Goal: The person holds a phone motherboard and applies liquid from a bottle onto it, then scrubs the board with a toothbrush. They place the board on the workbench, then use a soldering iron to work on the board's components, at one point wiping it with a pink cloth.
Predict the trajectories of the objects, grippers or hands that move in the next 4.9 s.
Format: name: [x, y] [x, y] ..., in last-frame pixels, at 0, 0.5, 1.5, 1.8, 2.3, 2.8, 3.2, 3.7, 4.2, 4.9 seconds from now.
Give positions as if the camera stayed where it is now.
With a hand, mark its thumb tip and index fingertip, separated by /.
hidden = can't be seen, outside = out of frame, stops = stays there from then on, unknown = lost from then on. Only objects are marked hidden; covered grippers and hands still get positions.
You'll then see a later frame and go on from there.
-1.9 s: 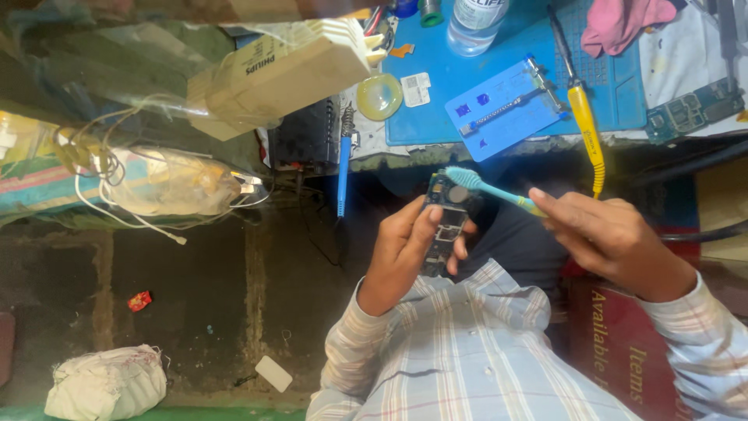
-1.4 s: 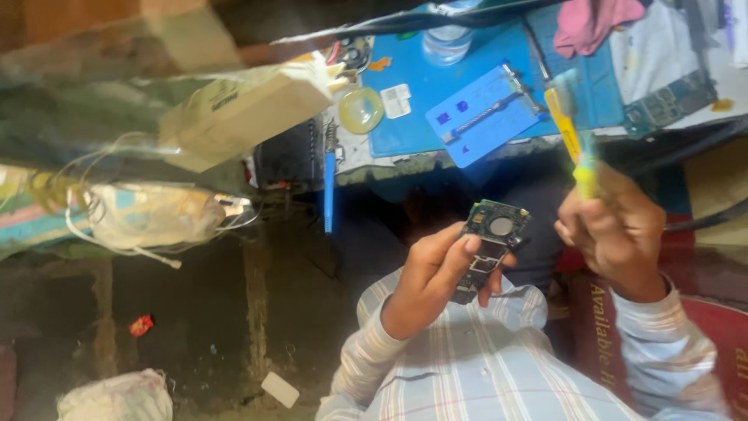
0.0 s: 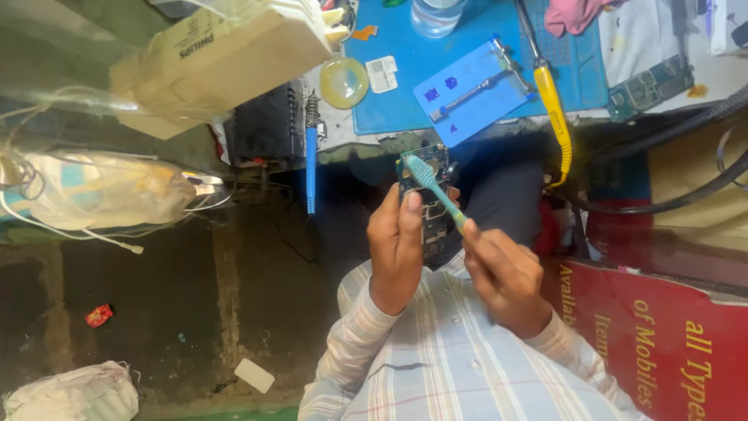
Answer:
blue phone motherboard: [428, 201] [405, 174] [399, 159] [383, 155] [382, 161] [359, 147] [333, 156] [334, 165] [329, 161] [350, 183]
teal and yellow toothbrush: [452, 210] [442, 232] [442, 224] [446, 231] [445, 214] [441, 232] [439, 222] [431, 214] [433, 225] [433, 221]
left hand: [408, 192]/[436, 185] [362, 178]/[426, 163] [353, 161]/[417, 144] [341, 157]/[418, 149] [332, 164]/[403, 139] [306, 164]/[382, 135] [281, 172]/[354, 144] [283, 179]/[360, 154] [280, 178]/[351, 144] [298, 208]/[379, 161]
right hand: [470, 255]/[468, 224] [457, 248]/[454, 231] [456, 248]/[452, 230] [465, 251]/[459, 229] [462, 246]/[460, 228] [452, 250]/[449, 237] [455, 244]/[450, 226] [451, 246]/[444, 223] [445, 250]/[439, 228] [445, 250]/[442, 232]

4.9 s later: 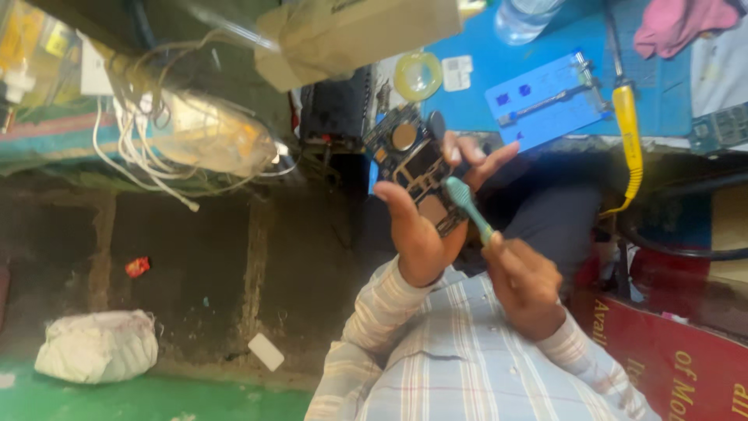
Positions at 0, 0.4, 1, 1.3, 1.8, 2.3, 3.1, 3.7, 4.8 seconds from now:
blue phone motherboard: [417, 171] [432, 165] [424, 132] [410, 133] [424, 140] [442, 132] [448, 135] [471, 143] [446, 149]
teal and yellow toothbrush: [483, 227] [499, 232] [492, 245] [483, 236] [487, 229] [504, 239] [506, 243] [508, 246] [518, 256]
left hand: [364, 186]/[448, 154] [383, 177]/[464, 156] [370, 131]/[439, 120] [362, 134]/[431, 126] [385, 143]/[440, 123] [425, 132]/[429, 98] [438, 148]/[434, 98] [446, 149]/[472, 116] [399, 130]/[470, 146]
right hand: [489, 258]/[491, 239] [503, 257]/[511, 235] [507, 270]/[513, 243] [500, 259]/[503, 228] [499, 260]/[502, 230] [518, 278]/[512, 243] unknown

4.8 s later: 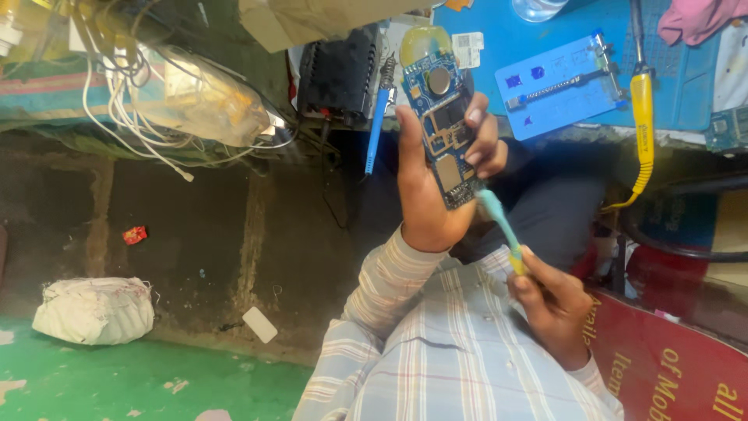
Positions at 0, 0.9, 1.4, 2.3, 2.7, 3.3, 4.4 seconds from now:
blue phone motherboard: [446, 131] [452, 148] [472, 149] [468, 161] [447, 180] [432, 165] [440, 177]
teal and yellow toothbrush: [514, 247] [501, 228] [518, 233] [497, 234] [482, 220] [472, 231] [553, 178]
left hand: [397, 107]/[472, 129] [414, 112]/[474, 127] [443, 118]/[505, 129] [431, 141]/[486, 138] [411, 158]/[455, 145] [398, 160]/[441, 136] [400, 162]/[451, 153]
right hand: [516, 284]/[521, 251] [537, 248]/[517, 227] [545, 253]/[524, 231] [505, 261]/[509, 233] [490, 249]/[493, 220] [487, 253]/[486, 227] [551, 209]/[564, 191]

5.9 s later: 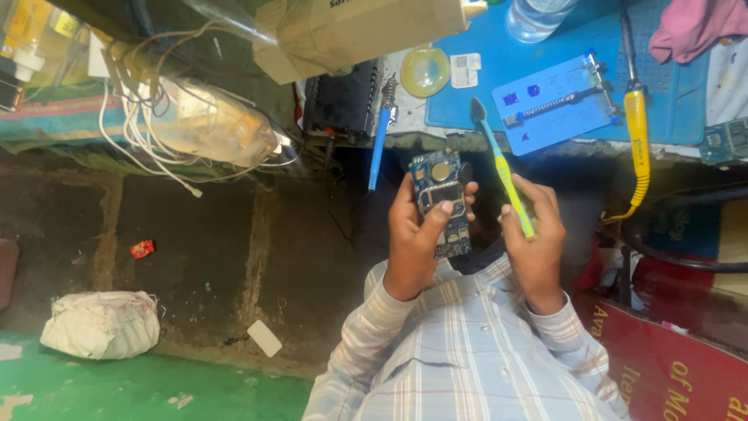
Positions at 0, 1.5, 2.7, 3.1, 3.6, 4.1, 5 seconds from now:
blue phone motherboard: [443, 203] [429, 209] [404, 208] [409, 210] [494, 216] [571, 185] [583, 113]
teal and yellow toothbrush: [501, 166] [500, 66] [490, 87] [476, 84] stops
blue circuit board holder: [552, 104] [552, 104] [552, 104] [552, 104] [552, 104] [568, 101] [544, 94]
left hand: [449, 202]/[445, 171] [445, 220]/[445, 179] [418, 210]/[419, 183] [420, 208]/[427, 184] [469, 190]/[509, 180] [533, 140]/[541, 99] [531, 111]/[542, 69]
right hand: [508, 207]/[513, 179] [496, 111]/[510, 80] [485, 135]/[499, 107] [452, 139]/[473, 103] [498, 251]/[485, 246] [576, 219]/[565, 209] [589, 140]/[607, 114]

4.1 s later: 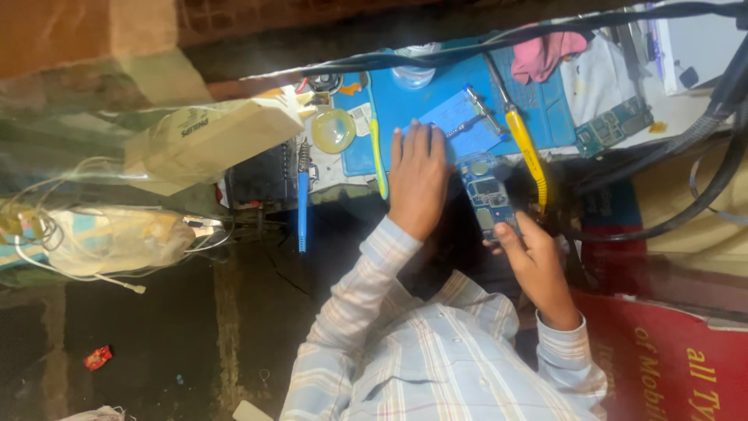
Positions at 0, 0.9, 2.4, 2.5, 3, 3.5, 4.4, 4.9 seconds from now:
blue phone motherboard: [487, 196] [480, 133] [462, 125] [461, 125] [461, 124] [466, 127] [466, 127] [460, 149]
blue circuit board holder: [459, 129] [442, 125] [437, 138] [438, 138] [437, 136] [438, 132] [437, 140] [430, 151]
left hand: [445, 166]/[439, 131] [438, 140]/[434, 105] [456, 150]/[432, 106] [457, 151]/[433, 107] [459, 153]/[434, 107] [461, 159]/[433, 118] [459, 175]/[436, 134] [434, 186]/[437, 132]
right hand: [501, 225]/[491, 218] [491, 155]/[500, 130] [473, 145]/[479, 119] [474, 144]/[486, 119] [459, 163]/[490, 144] [472, 101]/[473, 73] [471, 108]/[471, 98] [510, 167]/[508, 160]

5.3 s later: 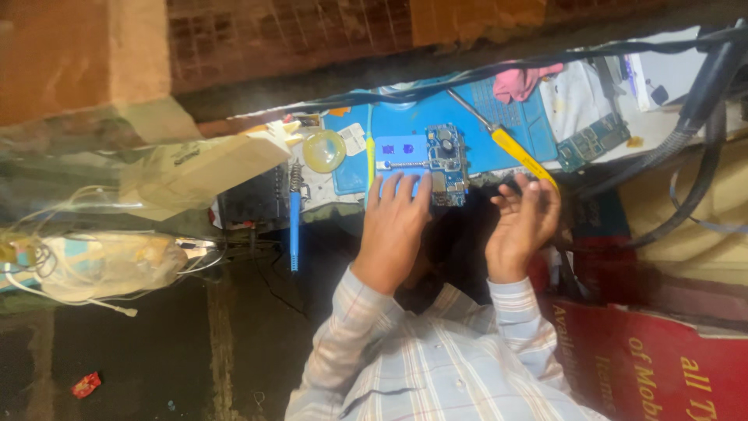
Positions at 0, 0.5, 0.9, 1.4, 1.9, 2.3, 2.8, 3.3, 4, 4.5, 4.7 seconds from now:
blue phone motherboard: [448, 165] [432, 159] stops
yellow soldering iron: [507, 143] [519, 137] [537, 134] [555, 153] [397, 164] [395, 159] [553, 163] [527, 187] [388, 178] [388, 179] [385, 185]
left hand: [420, 211]/[426, 175] [405, 284]/[396, 260] [378, 285]/[369, 273] [378, 281]/[369, 271] stops
right hand: [535, 191]/[538, 183] [581, 169]/[554, 171] [602, 167]/[579, 161] [590, 182]/[611, 176] [413, 183]/[429, 171] [411, 180]/[429, 167] [597, 173]/[576, 159] [573, 188]/[537, 190] [387, 187]/[389, 173] [389, 190]/[392, 178] [391, 197]/[393, 185]

